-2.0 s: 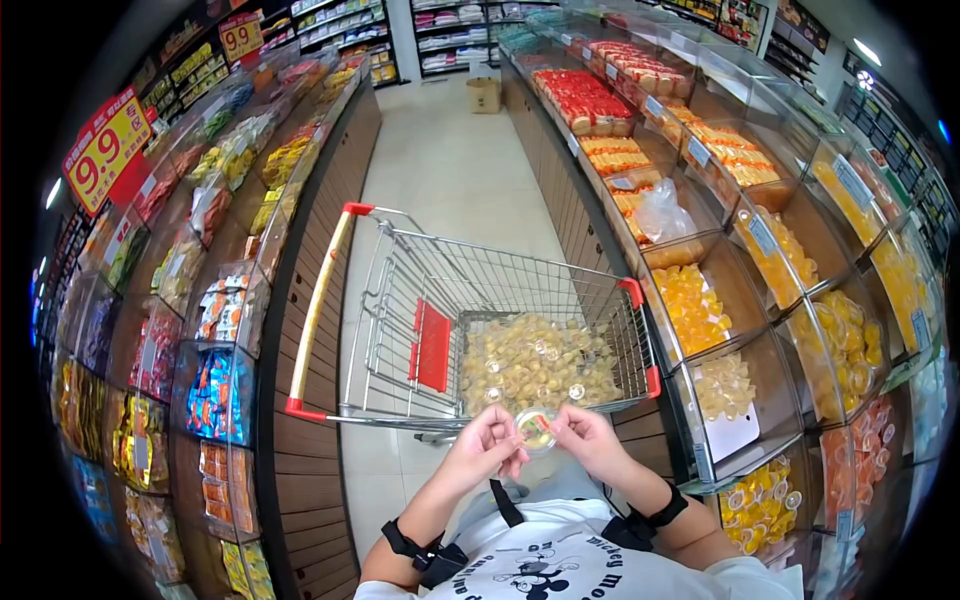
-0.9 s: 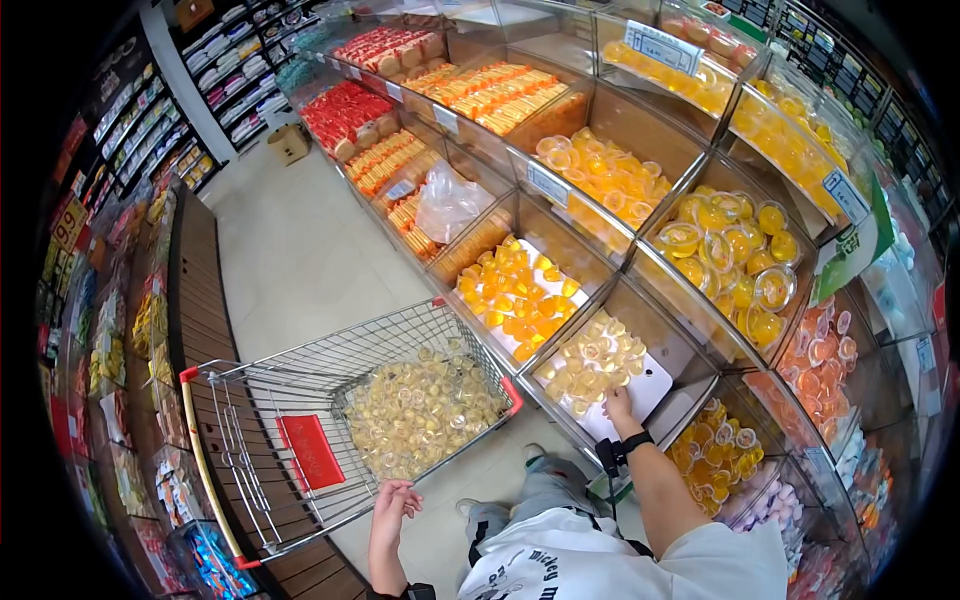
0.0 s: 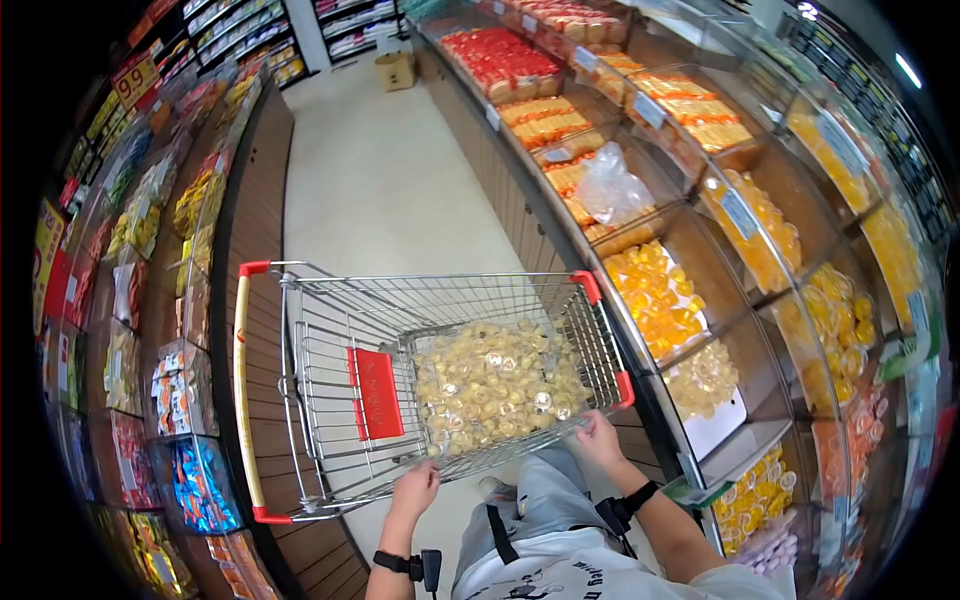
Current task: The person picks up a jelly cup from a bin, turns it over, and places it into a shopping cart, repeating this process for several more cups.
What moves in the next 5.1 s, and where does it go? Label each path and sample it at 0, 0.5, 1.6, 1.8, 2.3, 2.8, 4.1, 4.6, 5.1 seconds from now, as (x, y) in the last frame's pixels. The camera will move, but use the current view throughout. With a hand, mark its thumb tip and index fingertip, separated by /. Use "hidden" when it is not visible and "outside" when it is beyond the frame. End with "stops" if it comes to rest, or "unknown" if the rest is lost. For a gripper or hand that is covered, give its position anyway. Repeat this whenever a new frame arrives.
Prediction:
pale yellow jelly cup: hidden hidden (414, 416) (391, 466) (330, 542) (356, 564) (392, 597) (425, 558) (521, 508)
left hand: (436, 475)/(434, 469) (447, 456)/(447, 460) (392, 409)/(391, 401) (377, 467)/(374, 461) (308, 537)/(306, 538) (331, 557)/(328, 557) (366, 592)/(366, 589) (386, 559)/(393, 557) (484, 511)/(488, 512)
right hand: (577, 431)/(586, 420) (514, 398)/(509, 386) (422, 400)/(406, 397) (411, 456)/(390, 446) unknown

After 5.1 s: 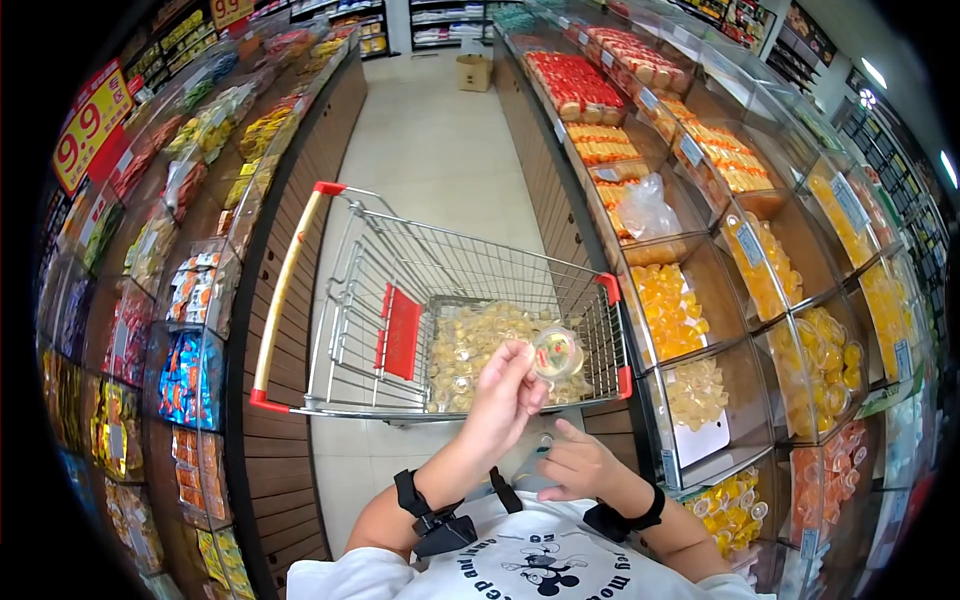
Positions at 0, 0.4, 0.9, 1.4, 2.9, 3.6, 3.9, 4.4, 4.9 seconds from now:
pale yellow jelly cup: (557, 354) (660, 367) (718, 352) (710, 390) hidden hidden hidden hidden hidden
left hand: (528, 350)/(528, 357) (647, 347)/(640, 353) (711, 339)/(703, 341) (714, 362)/(710, 365) (338, 340)/(350, 318) (369, 318)/(375, 320) (405, 348)/(405, 345) (448, 250)/(454, 230) (402, 404)/(402, 363)
right hand: (532, 488)/(550, 471) (666, 402)/(662, 405) (662, 418)/(655, 431) (717, 395)/(716, 401) (390, 387)/(390, 381) (456, 349)/(452, 342) (498, 355)/(498, 353) (483, 352)/(491, 351) (487, 342)/(500, 343)

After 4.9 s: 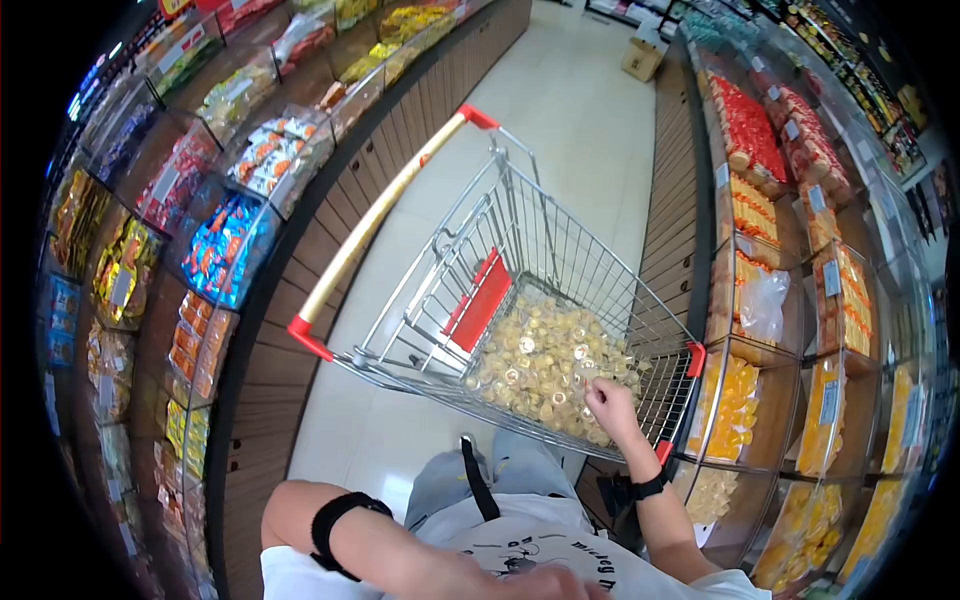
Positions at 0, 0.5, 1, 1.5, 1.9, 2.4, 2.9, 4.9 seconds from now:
pale yellow jelly cup: (588, 387) (538, 515) (509, 538) (680, 543) (738, 503) (814, 526) (814, 533) hidden
left hand: outside/(643, 592) (494, 507)/(498, 503) (523, 551)/(526, 537) (616, 548)/(623, 534) (733, 501)/(721, 501) (820, 518)/(816, 511) (818, 528)/(816, 522) unknown
right hand: (589, 390)/(600, 397) (553, 528)/(550, 536) (533, 574)/(522, 576) (683, 560)/(670, 567) (744, 587)/(757, 580) unknown

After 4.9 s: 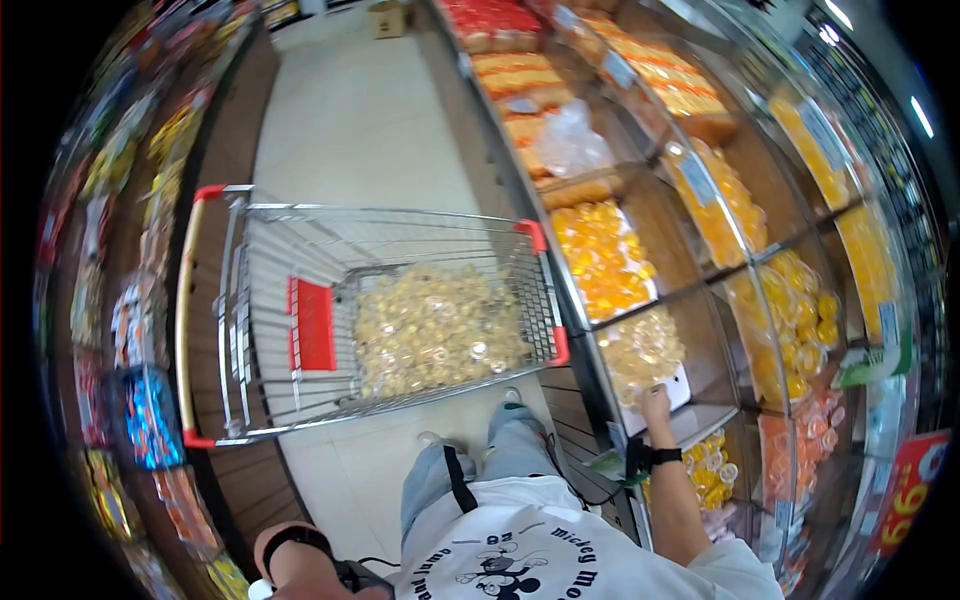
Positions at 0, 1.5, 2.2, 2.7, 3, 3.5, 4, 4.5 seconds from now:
pale yellow jelly cup: hidden hidden (245, 460) (226, 546) (272, 572) (264, 535) (348, 514) hidden

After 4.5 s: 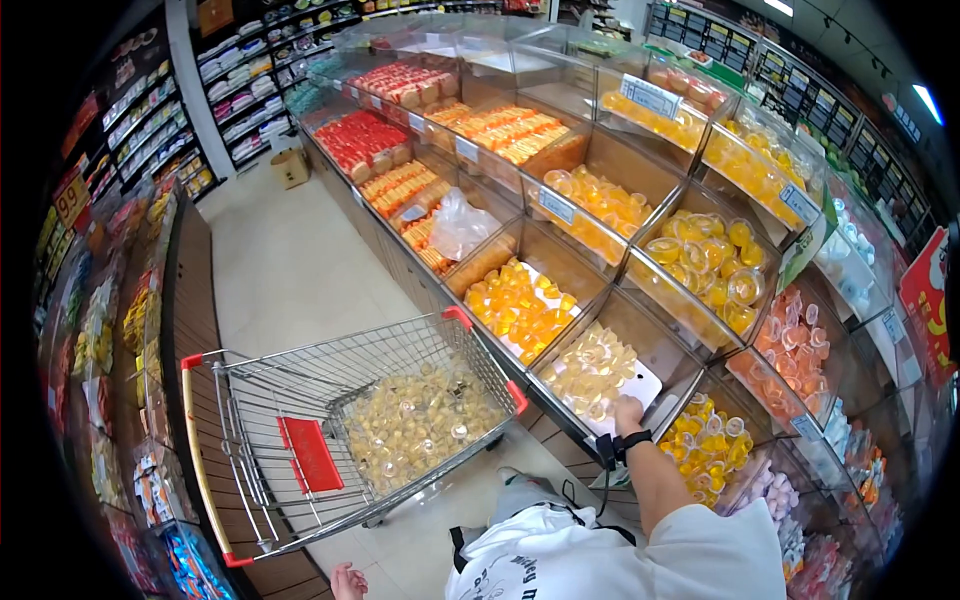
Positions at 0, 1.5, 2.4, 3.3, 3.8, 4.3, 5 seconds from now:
pale yellow jelly cup: hidden hidden (370, 351) (607, 394) (589, 397) (604, 426) hidden
left hand: (337, 563)/(349, 563) (361, 469)/(364, 471) (357, 350)/(358, 362) (591, 390)/(578, 406) (512, 411)/(509, 414) (413, 461)/(416, 463) (373, 451)/(378, 453)
right hand: (614, 396)/(616, 401) (406, 400)/(415, 403) (381, 353)/(383, 358) (623, 395)/(627, 406) (591, 405)/(596, 411) (604, 423)/(607, 432) (473, 389)/(476, 388)

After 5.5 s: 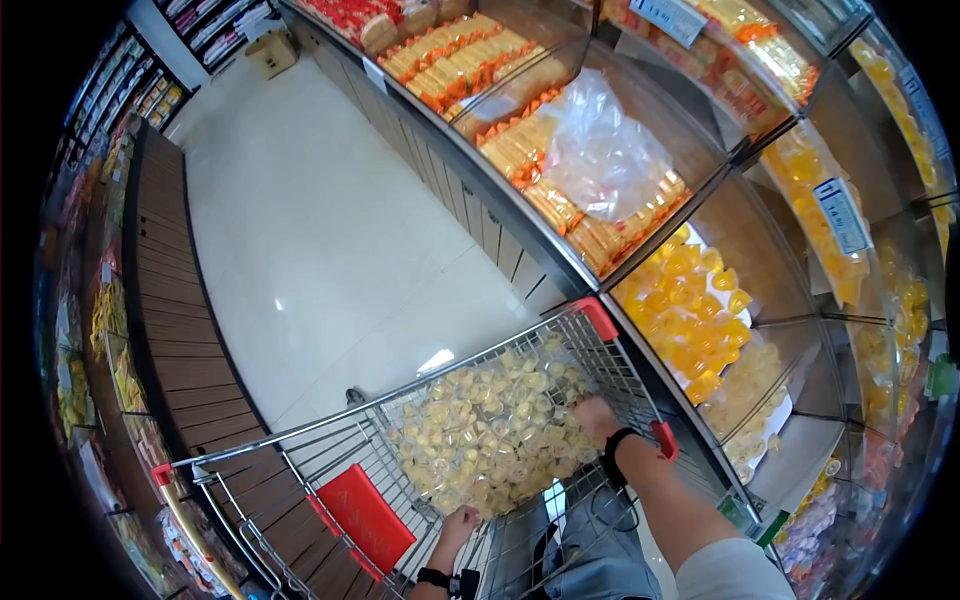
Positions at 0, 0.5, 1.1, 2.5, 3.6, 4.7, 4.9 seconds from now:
left hand: (472, 515)/(475, 513) (486, 507)/(488, 504) (655, 515)/(651, 507) unknown
right hand: (587, 417)/(581, 409) (574, 427)/(567, 417) (662, 479)/(636, 491) unknown

